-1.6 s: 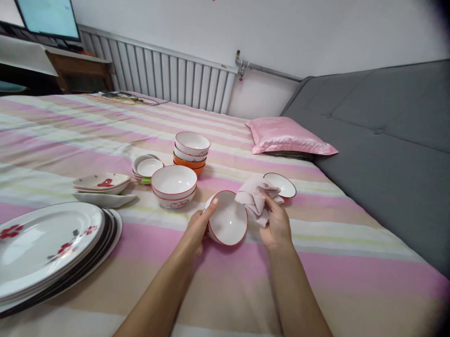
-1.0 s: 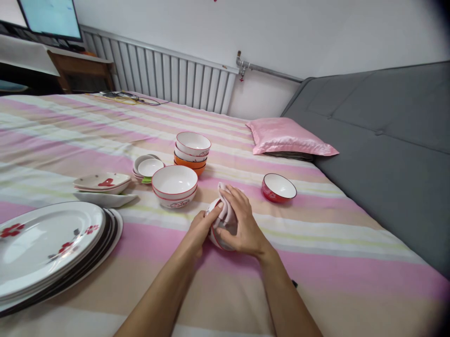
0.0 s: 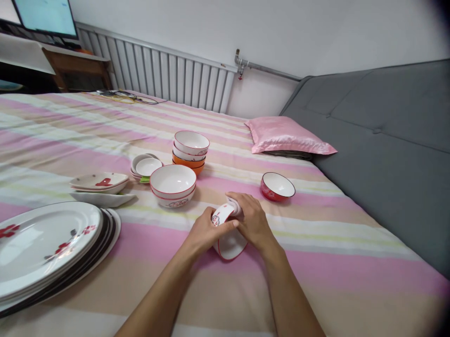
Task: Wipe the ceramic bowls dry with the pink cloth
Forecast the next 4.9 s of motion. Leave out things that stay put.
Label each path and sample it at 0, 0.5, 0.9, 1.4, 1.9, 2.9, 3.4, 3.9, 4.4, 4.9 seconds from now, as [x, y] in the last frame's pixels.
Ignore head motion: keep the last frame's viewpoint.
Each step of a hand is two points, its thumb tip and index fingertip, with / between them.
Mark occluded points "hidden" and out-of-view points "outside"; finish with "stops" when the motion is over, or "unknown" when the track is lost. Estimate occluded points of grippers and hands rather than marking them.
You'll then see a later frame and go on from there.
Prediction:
white ceramic bowl with red rim: [228, 233] [227, 232] [227, 233] [230, 234] [231, 234] [231, 234] [232, 232] [232, 224] [228, 226] [228, 226]
pink cloth: [233, 207] [238, 205] [228, 204] [238, 214] [242, 214] [241, 214] [246, 209] [245, 210] [238, 213] [242, 207]
left hand: [236, 221]/[223, 216] [234, 217]/[223, 214] [234, 217]/[224, 216] [242, 231]/[228, 217] [242, 229]/[227, 217] [240, 237]/[228, 218] [236, 232]/[225, 221] [244, 236]/[231, 207] [242, 231]/[234, 210] [237, 227]/[230, 205]
right hand: [228, 212]/[226, 196] [241, 213]/[236, 196] [231, 216]/[222, 197] [237, 217]/[224, 206] [247, 230]/[229, 202] [242, 219]/[225, 208] [242, 218]/[231, 203] [245, 215]/[230, 200] [235, 216]/[222, 203] [241, 216]/[229, 199]

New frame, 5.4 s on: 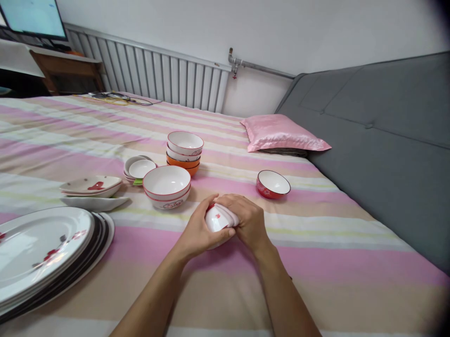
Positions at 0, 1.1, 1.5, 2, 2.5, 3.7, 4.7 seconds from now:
white ceramic bowl with red rim: [219, 222] [220, 220] [217, 224] [221, 220] [221, 220] [222, 222] [218, 231]
pink cloth: [229, 213] [237, 205] [223, 219] [236, 208] [237, 207] [239, 206] [227, 213]
right hand: [227, 212]/[215, 201] [237, 214]/[225, 196] [219, 214]/[211, 206] [234, 214]/[222, 199] [237, 215]/[223, 199] [241, 218]/[226, 200] [227, 222]/[212, 206]

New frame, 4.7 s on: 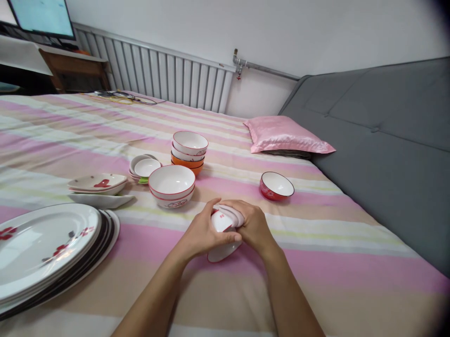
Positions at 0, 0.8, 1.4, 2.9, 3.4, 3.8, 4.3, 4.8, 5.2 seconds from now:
white ceramic bowl with red rim: [223, 231] [225, 231] [222, 228] [225, 224] [227, 222] [226, 220] [229, 222] [229, 218] [224, 217]
pink cloth: [232, 213] [240, 210] [242, 213] [225, 221] [224, 233] [231, 208] [227, 220] [226, 236] [234, 204]
left hand: [239, 237]/[221, 199] [237, 225]/[221, 203] [220, 202]/[221, 208] [222, 216]/[223, 218] [221, 212]/[221, 216] [222, 202]/[228, 206] [225, 205]/[230, 214] [228, 209]/[222, 207] [226, 206]/[217, 201]
right hand: [231, 222]/[217, 206] [237, 220]/[227, 213] [241, 214]/[237, 206] [233, 220]/[220, 215] [234, 239]/[224, 239] [237, 209]/[242, 204] [224, 216]/[220, 208] [237, 238]/[220, 240] [246, 210]/[230, 205]

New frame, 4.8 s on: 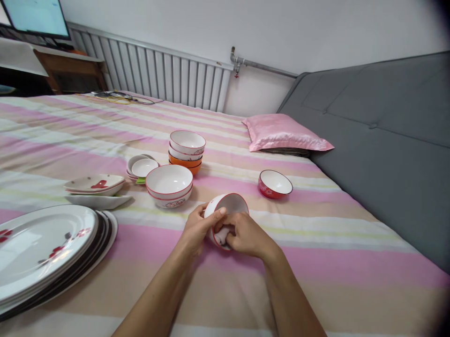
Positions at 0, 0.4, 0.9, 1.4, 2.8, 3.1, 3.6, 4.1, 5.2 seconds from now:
white ceramic bowl with red rim: [226, 217] [222, 217] [218, 212] [215, 207] hidden [215, 209] [217, 211] stops
pink cloth: [224, 235] [230, 203] [222, 224] [217, 228] [215, 231] [231, 234] [254, 199] [252, 201] [235, 211]
left hand: [225, 208]/[219, 207] [223, 205]/[214, 200] [223, 207]/[210, 197] [215, 202]/[201, 190] unknown
right hand: [234, 237]/[218, 239] [243, 208]/[227, 204] [229, 216]/[215, 214] [233, 229]/[213, 229] [229, 234]/[210, 234] [250, 233]/[230, 236] [258, 198]/[258, 187] [259, 201]/[257, 190] [231, 199]/[229, 194]

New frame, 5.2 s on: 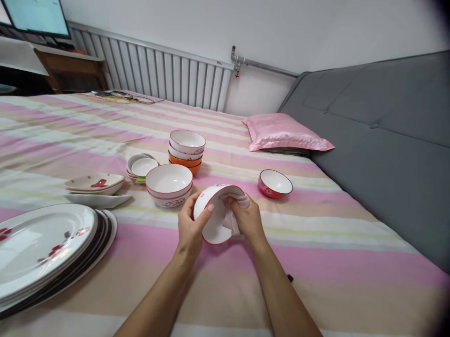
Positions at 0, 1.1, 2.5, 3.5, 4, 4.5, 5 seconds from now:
white ceramic bowl with red rim: [218, 213] [216, 206] [231, 200] [227, 213] [230, 244] [236, 206] [228, 201]
pink cloth: [235, 211] [228, 215] hidden [241, 216] [240, 210] [246, 213] [236, 216]
left hand: [213, 203]/[206, 192] [215, 209]/[203, 188] [236, 234]/[216, 184] [229, 227]/[222, 191] [230, 237]/[232, 221] [232, 235]/[219, 186] [230, 227]/[214, 181]
right hand: [230, 198]/[229, 194] [221, 213]/[219, 199] unknown

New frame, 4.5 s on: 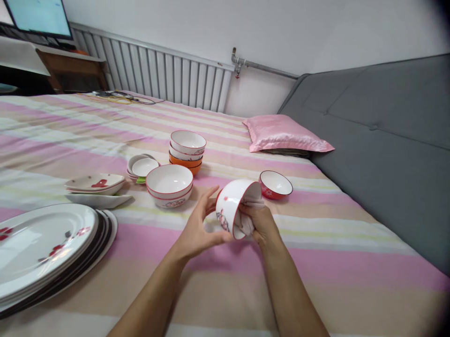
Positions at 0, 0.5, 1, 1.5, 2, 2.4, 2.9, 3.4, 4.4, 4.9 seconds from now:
white ceramic bowl with red rim: [236, 207] [228, 202] [227, 214] [226, 242] [223, 240] [231, 205] [229, 209] [230, 227] [236, 257] [232, 223]
pink cloth: [246, 213] [237, 217] [239, 218] [239, 216] [238, 210] [239, 224] [236, 219] [246, 216] [229, 232] [260, 202]
left hand: [233, 236]/[220, 187] [230, 228]/[215, 181] [219, 229]/[221, 191] [224, 229]/[229, 219] [222, 213]/[229, 211] [243, 243]/[218, 183] [232, 236]/[224, 188] [226, 251]/[230, 206] [233, 250]/[230, 242] [228, 225]/[230, 216]
right hand: [237, 205]/[238, 199] [225, 207]/[226, 200] [233, 210]/[234, 201] [237, 221]/[226, 210] [234, 218]/[227, 207] [227, 207]/[229, 202] [231, 206]/[235, 199] [243, 214]/[236, 201] [230, 232]/[213, 234] [256, 199]/[262, 188]

